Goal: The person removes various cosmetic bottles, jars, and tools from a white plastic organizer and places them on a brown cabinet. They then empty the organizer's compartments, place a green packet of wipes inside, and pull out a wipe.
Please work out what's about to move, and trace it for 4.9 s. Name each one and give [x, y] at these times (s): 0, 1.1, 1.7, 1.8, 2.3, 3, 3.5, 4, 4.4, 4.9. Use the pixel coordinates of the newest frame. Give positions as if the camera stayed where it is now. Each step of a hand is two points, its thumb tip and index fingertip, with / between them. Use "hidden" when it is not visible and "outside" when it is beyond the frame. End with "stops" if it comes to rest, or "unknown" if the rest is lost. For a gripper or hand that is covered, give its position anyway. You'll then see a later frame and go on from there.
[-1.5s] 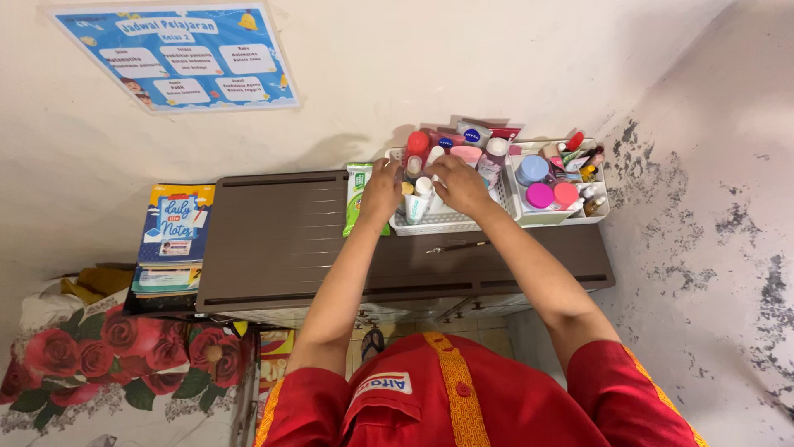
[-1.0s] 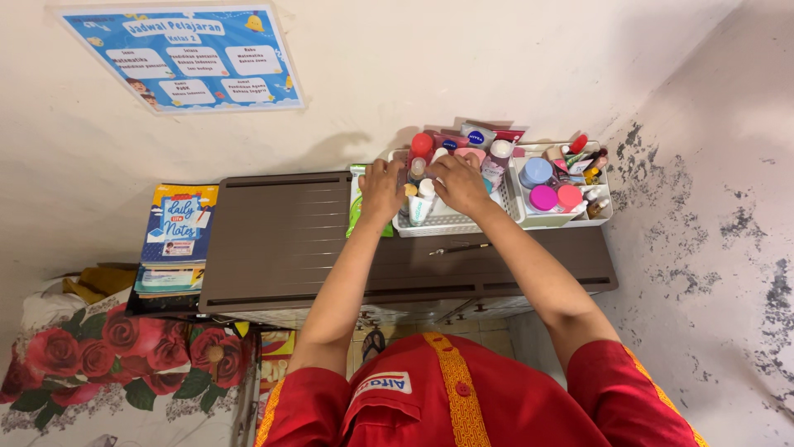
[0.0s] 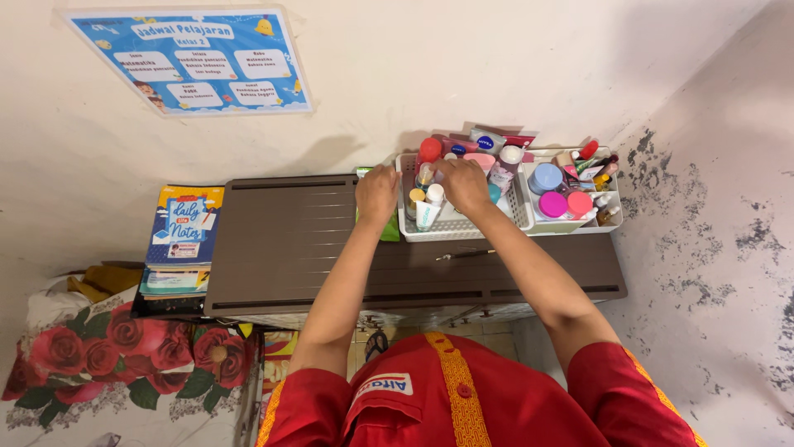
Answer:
green wet wipes packet: [387, 223] [378, 199] [353, 191] [348, 187] [425, 174] [561, 208] [584, 255] [562, 257] stops
left hand: [400, 173]/[390, 182] [380, 209]/[361, 209] [350, 195]/[342, 196] [339, 193]/[338, 191] [406, 180]/[405, 167] [420, 189]/[410, 180] [415, 196]/[407, 189] [421, 196]/[407, 177] [435, 220]/[433, 202] [414, 206]/[409, 201]
right hand: [446, 177]/[434, 169] [440, 185]/[428, 168] [434, 189]/[421, 178] [428, 192]/[415, 178] [433, 173]/[458, 143] [570, 207]/[590, 201] [601, 266]/[612, 277] [556, 250]/[603, 270] [486, 205]/[480, 195] [430, 205]/[423, 185]

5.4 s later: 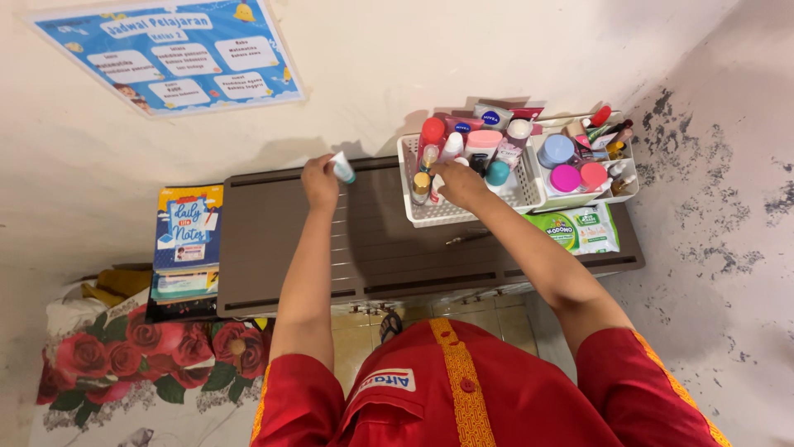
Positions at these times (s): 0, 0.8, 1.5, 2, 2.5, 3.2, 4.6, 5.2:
small white tube with teal cap: [342, 168] [312, 158] [317, 165] stops
small white bottle with pink label: [437, 187] [419, 142] [308, 181] [295, 180] [298, 173] stops
clear bottle of blue liquid: [428, 158] hidden hidden hidden hidden [362, 166] [271, 173] [282, 179]
small bottle with gold cap: [421, 186] [421, 186] [421, 186] [421, 186] [421, 186] hidden [420, 170] [327, 174]
left hand: [331, 161]/[331, 155] [315, 153]/[297, 139] [323, 186]/[304, 172] [307, 183]/[290, 172] [317, 187]/[310, 193] [369, 183]/[349, 148] [287, 180]/[246, 180] [350, 175]/[337, 159]
right hand: [443, 191]/[432, 172] [413, 142]/[412, 115] [404, 176]/[396, 153] [431, 173]/[426, 163] [438, 176]/[438, 165] [363, 169]/[354, 146] [424, 169]/[426, 159] [347, 175]/[337, 150]

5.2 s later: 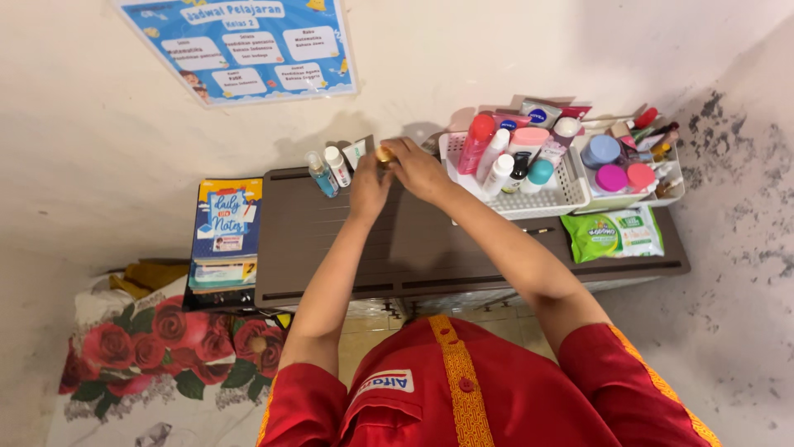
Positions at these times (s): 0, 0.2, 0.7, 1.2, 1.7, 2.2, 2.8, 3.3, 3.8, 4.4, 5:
small bottle with gold cap: [383, 159] [355, 173] [332, 188] [324, 183] [312, 169] stops
plain white bottle with round cap: [498, 174] [498, 174] [498, 174] [501, 169] [474, 154] [387, 168] [330, 190] [317, 193] stops
tall white bottle with red label: [493, 151] [493, 151] [493, 151] [493, 151] [493, 151] [493, 151] [493, 151] [493, 151] [490, 157] [494, 158] [466, 158]
left hand: [390, 169]/[380, 154] [366, 181]/[350, 172] [339, 200]/[323, 193] [331, 195]/[311, 189] [362, 190]/[350, 185] [395, 182]/[377, 164] [344, 196]/[323, 198] [329, 201]/[306, 200] [326, 208]/[296, 208] [427, 172]/[416, 154] [471, 177]/[456, 145]
right hand: [393, 167]/[385, 142] [416, 174]/[409, 153] [499, 148]/[499, 142] [498, 178]/[505, 159] [470, 154]/[477, 137] [398, 174]/[395, 150] [473, 140]/[475, 129] [488, 143]/[490, 115] [489, 147]/[491, 117] [493, 154]/[493, 130] [471, 161]/[466, 136]

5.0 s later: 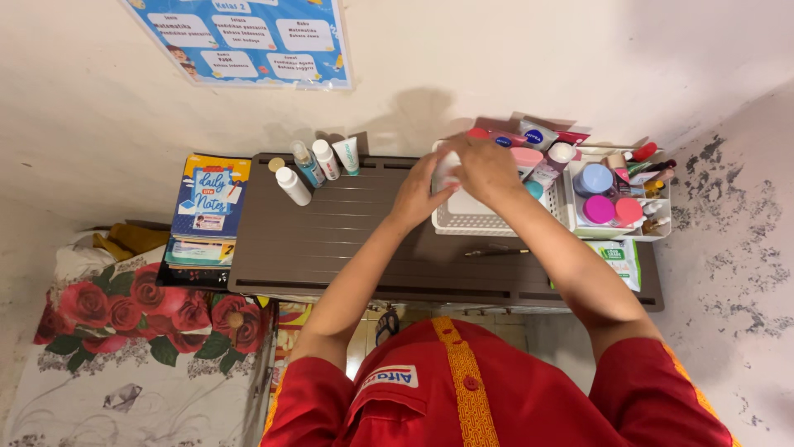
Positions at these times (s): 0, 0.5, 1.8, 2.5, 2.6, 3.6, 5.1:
tall white bottle with red label: [445, 173] [317, 163] [296, 185] stops
pink bottle with red cap: [476, 135] [456, 161] [357, 153] [360, 136] stops
pink Nivea tube: [502, 142] [502, 142] [502, 142] [488, 148] [491, 147] [377, 144] [305, 183]
grey and green Nivea tube: [535, 135] [535, 135] [535, 135] hidden hidden [519, 122] [336, 167]
left hand: [453, 189]/[442, 153] [333, 182]/[308, 170] [354, 198]/[325, 195] [451, 162]/[449, 152] [466, 164]/[462, 154] [366, 142]/[359, 139] [304, 173]/[289, 161]
right hand: [454, 173]/[452, 147] [466, 158]/[465, 128] [359, 151]/[357, 124] [493, 134]/[503, 116] [501, 134]/[509, 125] [525, 126]/[529, 120] [348, 154]/[334, 149]

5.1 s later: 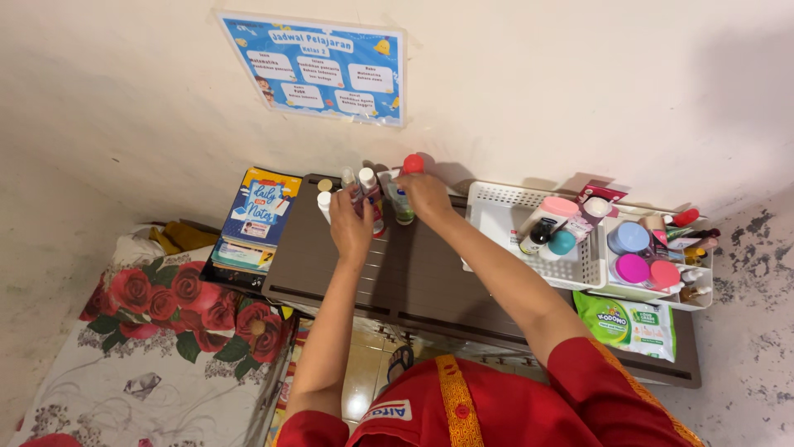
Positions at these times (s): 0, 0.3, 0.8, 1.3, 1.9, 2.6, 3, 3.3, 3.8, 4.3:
pink Nivea tube: [370, 210] [380, 192] [377, 210] stops
white bottle with wide pink cap: [553, 214] [553, 214] [579, 190] [557, 193] [434, 209] [398, 220] [415, 202] [397, 221] stops
dark red and white tube: [600, 194] [600, 194] [600, 194] [600, 194] [600, 194] [593, 194] [590, 186] [555, 178] [448, 202] [432, 210]
left hand: [367, 200]/[355, 188] [388, 193]/[380, 177] [491, 202]/[492, 178] [524, 206]/[531, 180] [433, 208]/[427, 186] [396, 213]/[385, 205] [425, 193]/[419, 182] [501, 182]/[499, 154] [448, 188]/[443, 187] [429, 197]/[421, 197]
right hand: [407, 187]/[395, 181] [409, 185]/[394, 174] [547, 214]/[546, 186] [568, 204]/[555, 178] [512, 194]/[513, 173] [615, 198]/[606, 188] [609, 177]/[610, 178] [577, 167]/[566, 162] [505, 193]/[507, 170] [578, 223]/[592, 205]

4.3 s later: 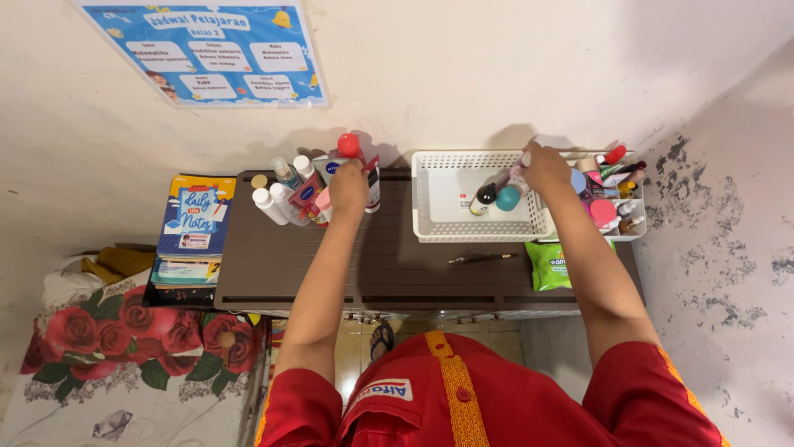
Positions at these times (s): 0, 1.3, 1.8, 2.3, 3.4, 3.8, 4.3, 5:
purple bottle with white cap: [522, 168] [353, 202] [342, 209] hidden [341, 208] stops
roll-on with teal cap: [507, 197] [507, 197] hidden hidden [284, 228] [277, 231] stops
small bottle with black cap: [483, 199] [483, 199] [483, 199] [483, 199] [475, 197] [481, 196] [459, 183] [316, 234]
left hand: [367, 172]/[359, 173] [361, 205]/[344, 188] [351, 209]/[330, 190] [383, 189]/[369, 165] [304, 226]/[275, 224] [294, 227]/[264, 225] [286, 229]/[250, 233] [331, 237]/[310, 222]
right hand: [517, 172]/[527, 152] [410, 183]/[407, 158] [480, 204]/[489, 169] [509, 182]/[509, 158] [477, 197]/[482, 184] [484, 193]/[492, 185] [461, 176]/[468, 169] [343, 230]/[340, 210]

